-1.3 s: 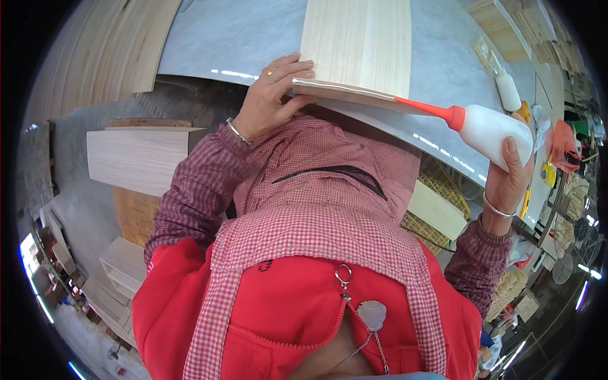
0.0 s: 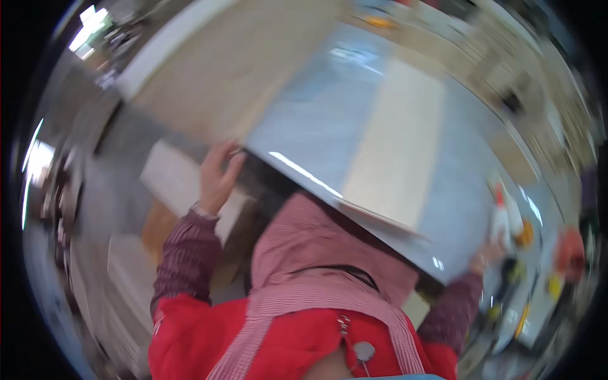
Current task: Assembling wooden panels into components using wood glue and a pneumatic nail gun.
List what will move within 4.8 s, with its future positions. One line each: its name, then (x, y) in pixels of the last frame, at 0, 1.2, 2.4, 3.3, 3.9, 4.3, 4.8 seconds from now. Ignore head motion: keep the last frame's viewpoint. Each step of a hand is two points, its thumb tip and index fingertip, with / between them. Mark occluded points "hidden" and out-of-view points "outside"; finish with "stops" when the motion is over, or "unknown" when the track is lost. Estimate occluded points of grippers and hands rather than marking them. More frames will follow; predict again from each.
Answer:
long pale wooden panel: (171, 40) (181, 33) (394, 109) (390, 163) (388, 168) (387, 176) (387, 178)
left hand: (238, 161)/(235, 144) (132, 72)/(134, 78) (301, 158)/(314, 132) (323, 171)/(331, 148) (317, 177)/(324, 152) (318, 200)/(321, 179) (318, 193)/(322, 181)
right hand: (496, 229)/(503, 228) (151, 83)/(165, 91) (433, 205)/(435, 173) (426, 215)/(429, 192) (429, 221)/(434, 202) (421, 241)/(426, 232) (422, 238)/(427, 232)

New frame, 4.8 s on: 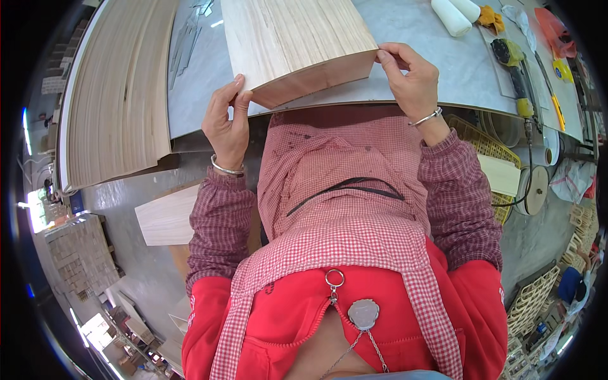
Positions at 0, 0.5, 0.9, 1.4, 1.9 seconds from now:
left hand: (250, 93)/(244, 80) (250, 91)/(245, 79) (248, 92)/(244, 79) (265, 83)/(269, 65) (294, 72)/(307, 57)
right hand: (380, 56)/(381, 47) (381, 55)/(381, 45) (381, 61)/(380, 50) (370, 55)/(364, 40) (370, 57)/(360, 43)

